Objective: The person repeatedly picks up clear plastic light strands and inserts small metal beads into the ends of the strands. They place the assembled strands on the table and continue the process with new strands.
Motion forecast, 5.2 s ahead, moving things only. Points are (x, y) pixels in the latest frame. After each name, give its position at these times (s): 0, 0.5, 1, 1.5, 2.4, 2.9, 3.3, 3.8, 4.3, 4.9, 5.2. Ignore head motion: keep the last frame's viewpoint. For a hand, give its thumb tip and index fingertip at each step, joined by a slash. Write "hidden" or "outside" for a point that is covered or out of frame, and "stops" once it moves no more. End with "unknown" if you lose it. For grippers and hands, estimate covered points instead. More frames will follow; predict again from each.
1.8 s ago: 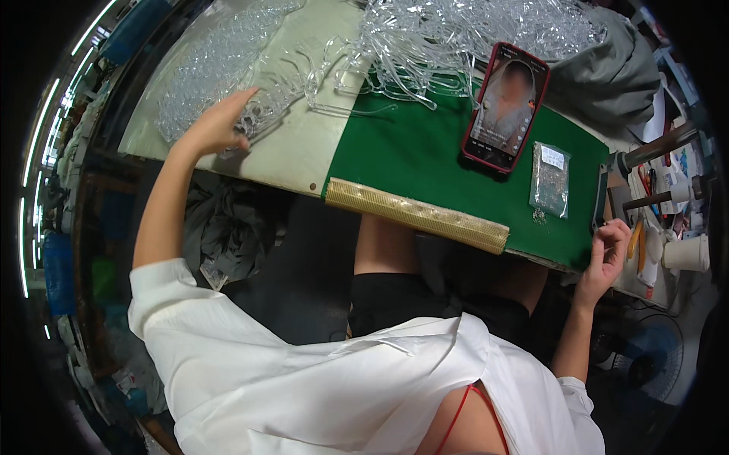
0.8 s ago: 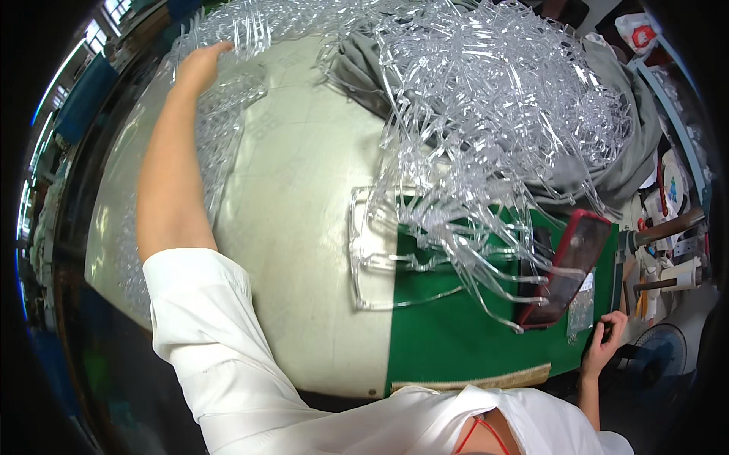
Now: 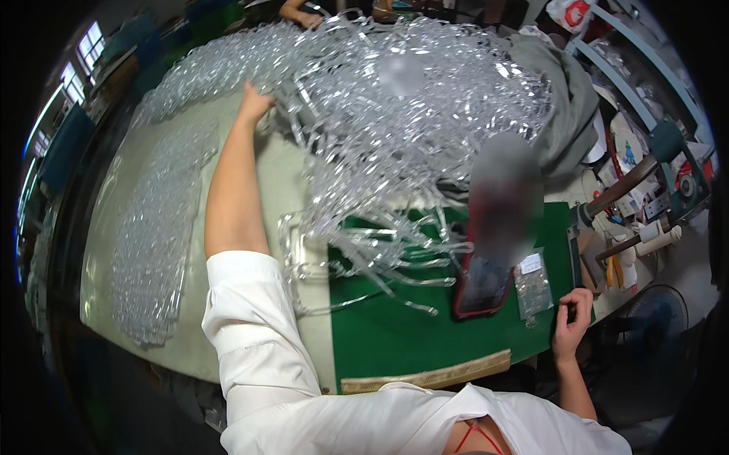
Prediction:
clear plastic eyeglass frame: (279, 89) (260, 107) (306, 275) (273, 296) (286, 340) (387, 404) (479, 385) (503, 388) (496, 393) (577, 346) (577, 349)
left hand: (278, 95)/(251, 80) (249, 91)/(227, 87) (292, 289)/(289, 242) (259, 288)/(254, 272) (259, 341)/(271, 335) (395, 427)/(388, 389) (471, 386)/(490, 372) (496, 388)/(515, 380) (487, 386)/(506, 377) (561, 357)/(576, 350) (557, 356)/(572, 349)
right hand: (564, 304)/(566, 303) (563, 306)/(565, 303) (559, 306)/(559, 305) (528, 341)/(530, 318) (536, 321)/(545, 313) (542, 313)/(541, 307) (537, 313)/(541, 306) (539, 315)/(539, 310) (535, 316)/(539, 311) (604, 345)/(608, 335) (600, 345)/(607, 339)

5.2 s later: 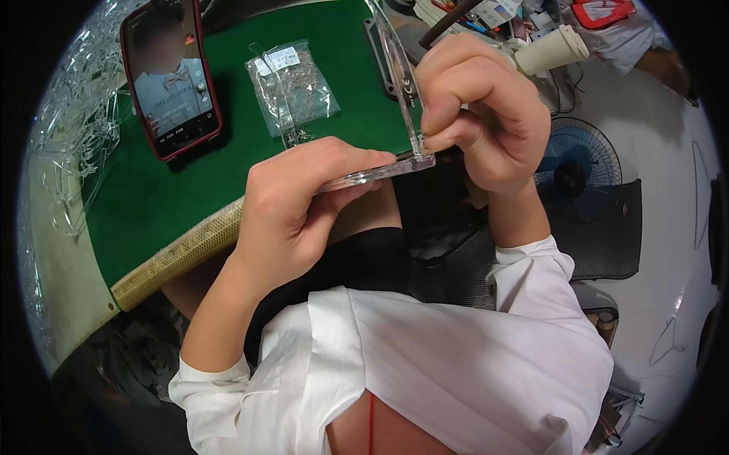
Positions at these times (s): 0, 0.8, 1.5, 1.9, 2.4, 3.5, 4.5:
clear plastic eyeglass frame: (390, 162) (394, 163) (395, 139) (407, 104) outside (395, 68) (176, 368)
left hand: (349, 180)/(374, 162) (358, 188)/(381, 169) (369, 171)/(385, 149) (388, 141)/(407, 117) (465, 23)/(463, 15) (349, 173)/(412, 66) (167, 406)/(174, 369)
right hand: (415, 132)/(428, 114) (424, 127)/(430, 113) (432, 103)/(437, 91) (458, 73)/(461, 58) (550, 35)/(535, 31) outside (346, 136)/(331, 122)

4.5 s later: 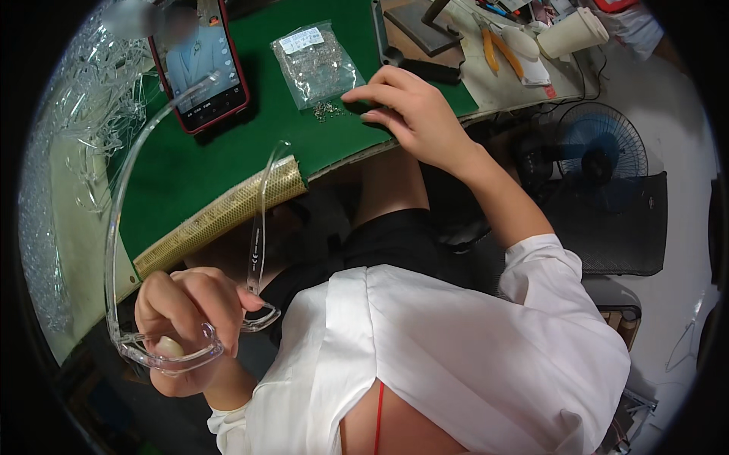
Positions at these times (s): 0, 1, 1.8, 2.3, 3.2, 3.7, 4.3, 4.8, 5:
clear plastic eyeglass frame: (188, 324) (219, 260) (406, 138) (405, 141) (417, 136) (414, 129) outside outside outside
left hand: (172, 360)/(186, 327) (231, 218)/(234, 167) (380, 154)/(397, 134) (377, 157)/(392, 137) (385, 162)/(402, 140) (383, 145)/(401, 128) (450, 26)/(459, 9) outside outside
right hand: (371, 113)/(356, 99) (355, 124)/(365, 115) (426, 120)/(434, 88) (417, 127)/(430, 91) (426, 110)/(438, 84) (430, 105)/(439, 87) (536, 14)/(533, 13) (612, 5)/(608, 1) unknown

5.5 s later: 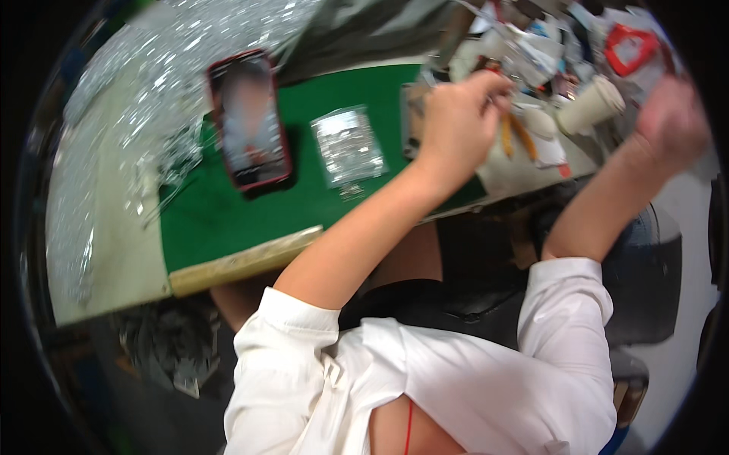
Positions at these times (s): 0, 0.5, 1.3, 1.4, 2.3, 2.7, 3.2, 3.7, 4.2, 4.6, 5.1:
clear plastic eyeglass frame: (490, 80) (119, 277) hidden hidden (109, 250) stops
clear plastic eyeglass frame: (142, 193) (142, 193) (99, 264) (107, 286) (205, 311) (225, 291) (262, 285) (324, 257) (388, 233) (409, 236) (408, 236)
left hand: (495, 102)/(497, 89) (92, 293)/(98, 282) (71, 234)/(78, 219) (72, 245)/(83, 228) (212, 330)/(231, 302) (227, 314)/(239, 286) (260, 306)/(261, 273) (309, 281)/(318, 256) (362, 252)/(380, 240) (378, 249)/(390, 242) (379, 250)/(389, 245)
right hand: (663, 69)/(660, 63) (464, 154)/(469, 143) (386, 192)/(380, 185) (383, 192)/(376, 187) (386, 194)/(382, 189) (382, 200)/(380, 195) (393, 201)/(398, 194) (383, 204)/(391, 198) (416, 208)/(424, 195) (415, 231)/(425, 205) (418, 229)/(428, 204)

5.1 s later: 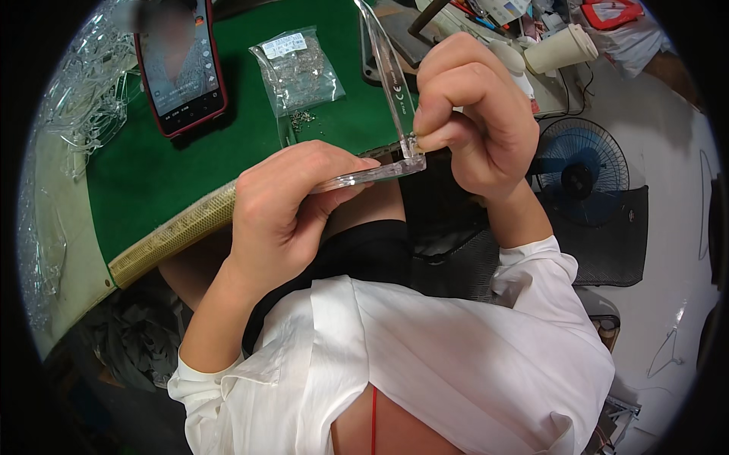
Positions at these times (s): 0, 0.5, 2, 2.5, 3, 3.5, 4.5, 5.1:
clear plastic eyeglass frame: (379, 163) (386, 163) outside outside outside (119, 338) (188, 293) (361, 175)
left hand: (346, 181)/(360, 172) (354, 186)/(364, 175) (456, 7)/(455, 1) outside outside unknown
right hand: (406, 142)/(418, 110) (410, 137)/(422, 110) (529, 37)/(518, 35) unknown

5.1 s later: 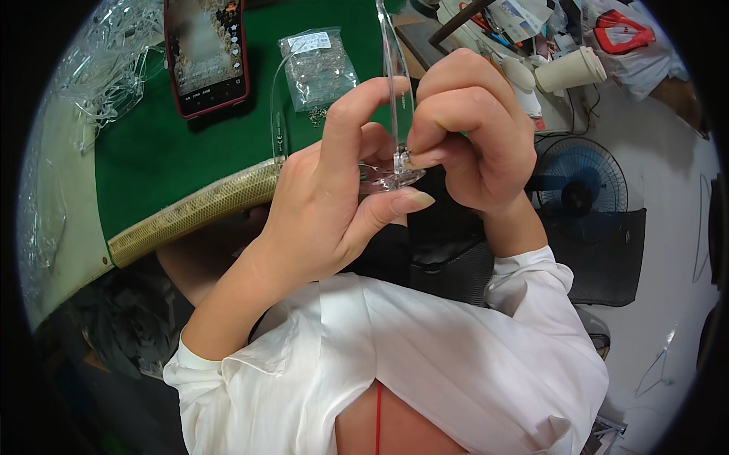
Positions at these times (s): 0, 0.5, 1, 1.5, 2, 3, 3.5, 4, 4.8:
clear plastic eyeglass frame: (385, 173) (383, 168) (389, 168) (397, 165) (397, 162) (434, 57) outside (504, 2) (76, 323)
left hand: (422, 201)/(380, 82) (423, 196)/(377, 83) (424, 196)/(384, 85) (435, 189)/(390, 77) (436, 184)/(390, 74) (423, 91)/(414, 68) (483, 31)/(466, 23) (485, 22)/(466, 21) (68, 335)/(78, 315)
right hand: (395, 158)/(415, 123) (395, 145)/(415, 118) (400, 140)/(416, 119) (407, 135)/(422, 113) (410, 132)/(422, 113) (462, 57)/(446, 46) (571, 24)/(566, 17) unknown

